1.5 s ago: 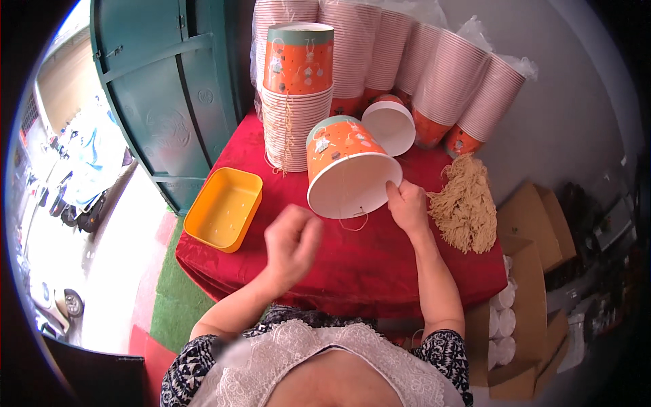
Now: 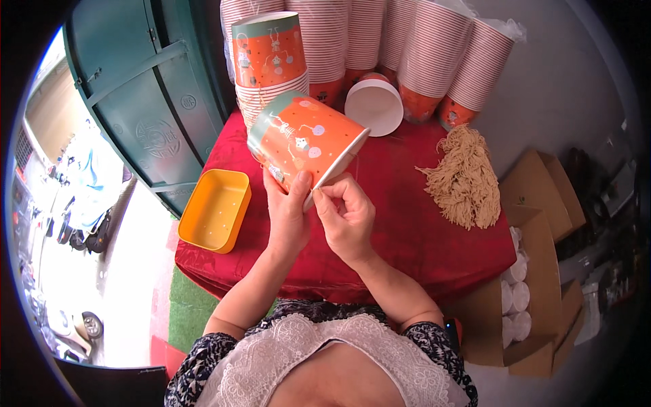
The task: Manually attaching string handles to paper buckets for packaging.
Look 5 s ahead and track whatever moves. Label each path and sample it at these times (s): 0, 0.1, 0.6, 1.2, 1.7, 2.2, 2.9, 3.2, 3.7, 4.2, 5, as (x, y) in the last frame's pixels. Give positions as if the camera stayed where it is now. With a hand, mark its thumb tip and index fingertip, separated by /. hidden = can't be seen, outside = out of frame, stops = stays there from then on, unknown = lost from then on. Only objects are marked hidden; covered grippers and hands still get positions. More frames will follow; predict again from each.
orange paper bucket: (305, 144) (298, 142) (299, 144) (309, 150) (319, 159) (305, 158) (151, 106) (166, 54) (220, 9) (256, 8) (268, 38)
tan string handle: (317, 190) (324, 189) (335, 204) (341, 212) (345, 220) (344, 213) (178, 162) (204, 94) hidden hidden hidden
left hand: (298, 170)/(289, 152) (297, 172)/(274, 151) (285, 176)/(273, 152) (302, 189)/(274, 157) (318, 201)/(279, 163) (259, 185)/(285, 167) (161, 118)/(129, 120) (171, 50)/(149, 67) (220, 12)/(206, 16) (263, 12)/(226, 7) (277, 45)/(239, 27)
right hand: (313, 194)/(320, 196) (314, 197)/(322, 198) (363, 158)/(359, 159) (352, 158)/(354, 168) (357, 164)/(358, 163) (365, 171)/(363, 170) (355, 167)/(351, 165) (352, 183)/(350, 185) (345, 193)/(344, 195) (343, 195)/(343, 198) (342, 199)/(344, 202)

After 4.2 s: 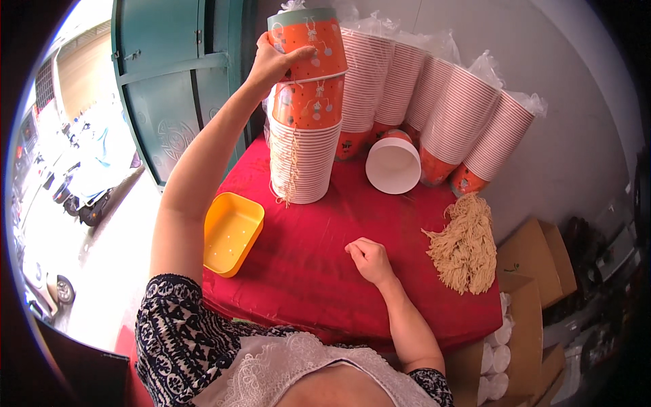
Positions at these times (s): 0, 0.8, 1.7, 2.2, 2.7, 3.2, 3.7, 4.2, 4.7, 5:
orange paper bucket: (308, 46) (312, 78) (312, 85) (308, 88) (295, 88) (308, 95) (309, 94) (307, 86) stops
left hand: (314, 53)/(279, 35) (320, 88)/(286, 59) (319, 98)/(284, 67) (305, 64)/(264, 41) (360, 52)/(347, 39) (355, 63)/(340, 57) (343, 55)/(328, 47) (388, 146)/(391, 141) (385, 143)/(388, 139) (378, 143)/(382, 140)
right hand: (351, 245)/(350, 247) (349, 248)/(350, 251) (348, 249)/(349, 252) (348, 251)/(349, 253) (346, 251)/(349, 255) (343, 257)/(344, 258) (333, 255)/(338, 258) stops

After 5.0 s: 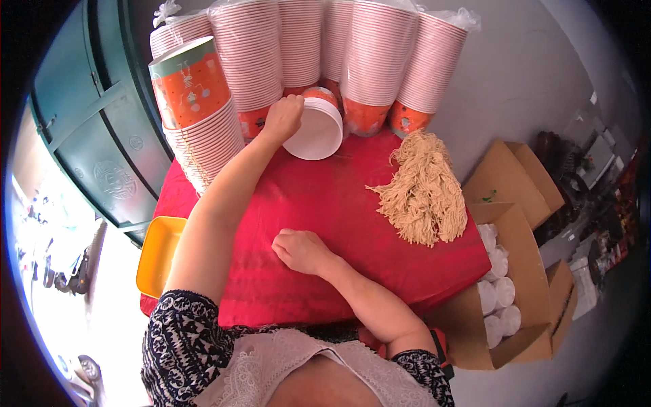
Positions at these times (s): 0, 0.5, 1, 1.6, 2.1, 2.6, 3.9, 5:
orange paper bucket: (313, 127) (315, 132) (314, 138) (273, 162) (266, 197) (268, 198) (269, 204) (264, 206)
tan string handle: hidden hidden hidden hidden hidden hidden (340, 253) (329, 296)
left hand: (293, 110)/(296, 105) (290, 123)/(296, 112) (274, 140)/(279, 121) (235, 179)/(244, 164) (220, 190)/(230, 183) (213, 174)/(216, 176) (243, 229)/(249, 224) (300, 273)/(294, 270)
right hand: (275, 248)/(281, 248) (274, 246)/(280, 247) (272, 246)/(276, 246) (277, 229)/(287, 236) (329, 232)/(330, 231) (411, 212)/(411, 209) (290, 271)/(290, 273) (321, 263)/(318, 257)

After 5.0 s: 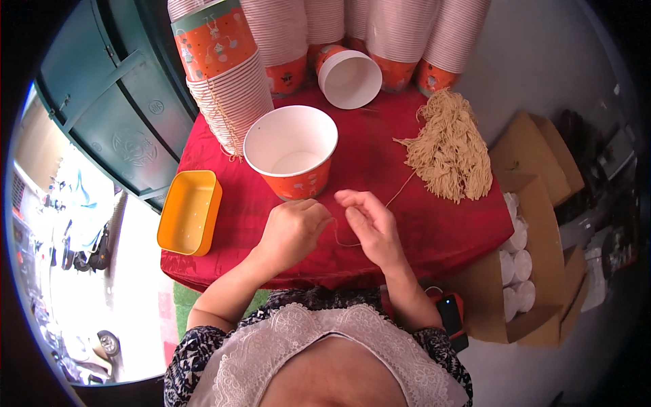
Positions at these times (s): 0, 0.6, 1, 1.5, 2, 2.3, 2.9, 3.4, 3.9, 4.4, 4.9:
orange paper bucket: (292, 151) (292, 151) (292, 151) (299, 164) (298, 167) (299, 167) (295, 166) (291, 168) (288, 150) (293, 155) (292, 154)
tan string handle: (356, 244) (387, 208) (390, 203) (394, 201) (392, 200) (392, 200) (387, 206) (367, 227) (364, 222) (377, 221) (398, 199)
left hand: (327, 220)/(321, 216) (323, 220)/(318, 222) (313, 193)/(303, 197) (289, 190)/(292, 183) (288, 186)/(288, 180) (293, 183)/(293, 177) (318, 184)/(330, 180) (325, 196)/(320, 196) (314, 180)/(310, 180) (315, 184)/(314, 185) (320, 178)/(319, 177)
right hand: (349, 210)/(346, 204) (335, 220)/(338, 224) (344, 208)/(345, 216) (347, 197)/(352, 207) (342, 194)/(347, 204) (339, 193)/(345, 201) (334, 184)/(336, 192) (332, 182)/(336, 207) (323, 171)/(324, 185) (328, 176)/(338, 178) (336, 186)/(339, 188)

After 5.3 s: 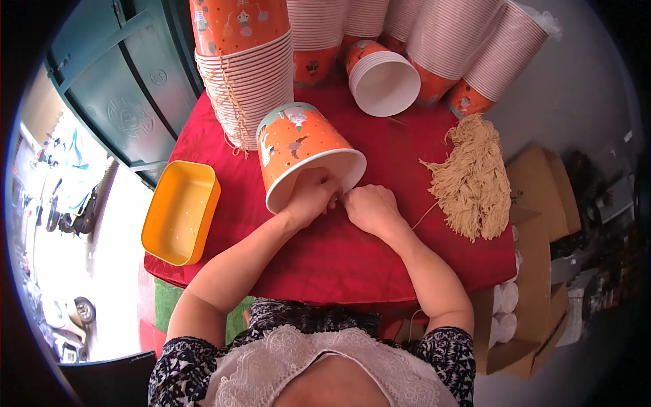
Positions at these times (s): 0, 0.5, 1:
right hand: (344, 199)/(355, 207) (353, 189)/(358, 193) (353, 187)/(350, 176)

